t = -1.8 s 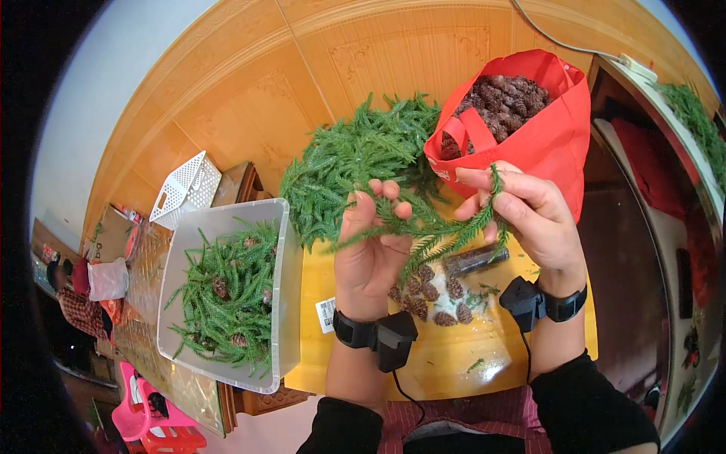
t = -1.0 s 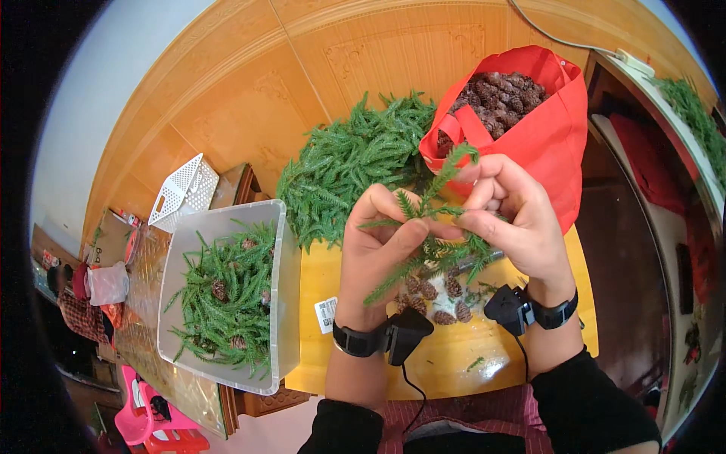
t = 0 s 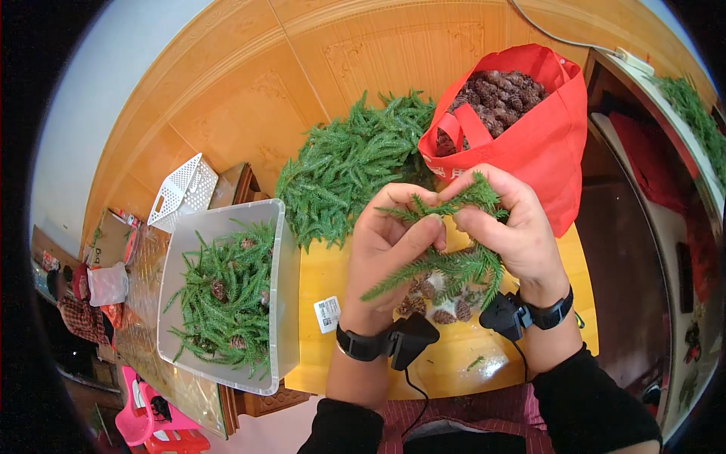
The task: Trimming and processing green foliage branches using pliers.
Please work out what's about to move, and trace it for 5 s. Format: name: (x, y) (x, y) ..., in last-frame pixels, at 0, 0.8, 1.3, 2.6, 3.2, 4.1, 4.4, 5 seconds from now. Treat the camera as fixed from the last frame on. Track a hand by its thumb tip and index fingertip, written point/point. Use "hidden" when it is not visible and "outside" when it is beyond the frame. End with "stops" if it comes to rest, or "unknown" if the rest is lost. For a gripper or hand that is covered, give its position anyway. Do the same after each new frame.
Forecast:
green artificial pine sprig: (459, 227) (464, 234) (456, 226) (445, 218) (432, 239) (452, 251) (446, 250) (449, 237)
left hand: (435, 216)/(422, 206) (446, 240)/(426, 216) (453, 225)/(431, 206) (422, 208)/(418, 211) (419, 209)/(413, 215) (434, 238)/(429, 237) (431, 237)/(427, 235) (432, 228)/(427, 229)
right hand: (462, 219)/(447, 198) (461, 218)/(447, 205) (464, 213)/(455, 199) (447, 217)/(435, 185) (458, 230)/(440, 218) (459, 265)/(474, 246) (453, 244)/(473, 239) (457, 235)/(474, 224)

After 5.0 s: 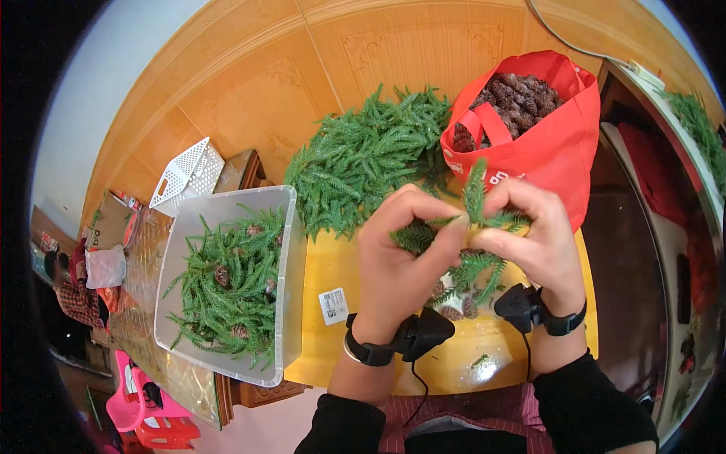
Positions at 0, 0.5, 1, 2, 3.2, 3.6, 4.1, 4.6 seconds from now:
green artificial pine sprig: (467, 233) (465, 224) (463, 234) (483, 237) (458, 236) (481, 217) (487, 228) (483, 223)
left hand: (452, 223)/(447, 223) (453, 229)/(451, 220) (446, 211)/(433, 230) (461, 228)/(463, 215) (454, 217)/(452, 214) (458, 232)/(460, 223) (472, 258)/(483, 245) (468, 257)/(479, 248)
right hand: (475, 231)/(491, 221) (478, 229)/(470, 214) (477, 231)/(466, 209) (503, 211)/(485, 199) (478, 226)/(492, 212) (498, 227)/(497, 194) (494, 264)/(505, 229) (495, 262)/(495, 237)

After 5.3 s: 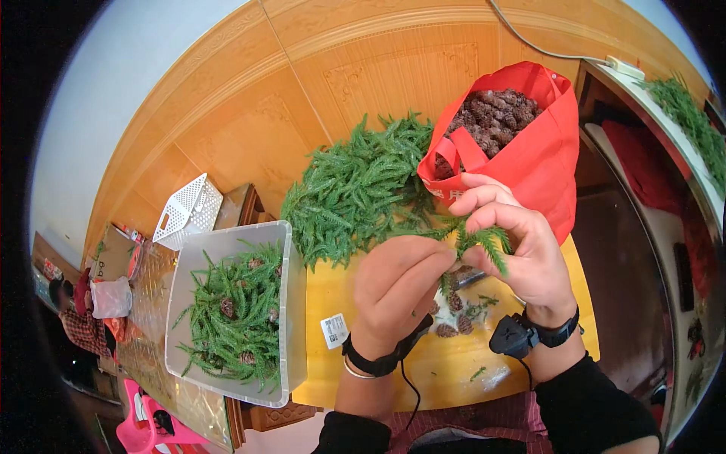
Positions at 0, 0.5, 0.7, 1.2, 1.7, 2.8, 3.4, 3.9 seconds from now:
green artificial pine sprig: (465, 241) (459, 250) (464, 247) (500, 273) (509, 335) (522, 360) stops
left hand: (439, 270)/(449, 254) (442, 245)/(439, 239) (456, 254)/(442, 223) (464, 289)/(459, 225) (518, 377)/(510, 336) (503, 375)/(500, 343) (509, 381)/(504, 341) (509, 376)/(512, 359)
right hand: (460, 266)/(466, 244) (474, 241)/(473, 230) (481, 242)/(481, 229) (519, 305)/(512, 301) (539, 363)/(543, 367) (531, 394)/(532, 399) (531, 391)/(529, 392) (541, 381)/(540, 381)

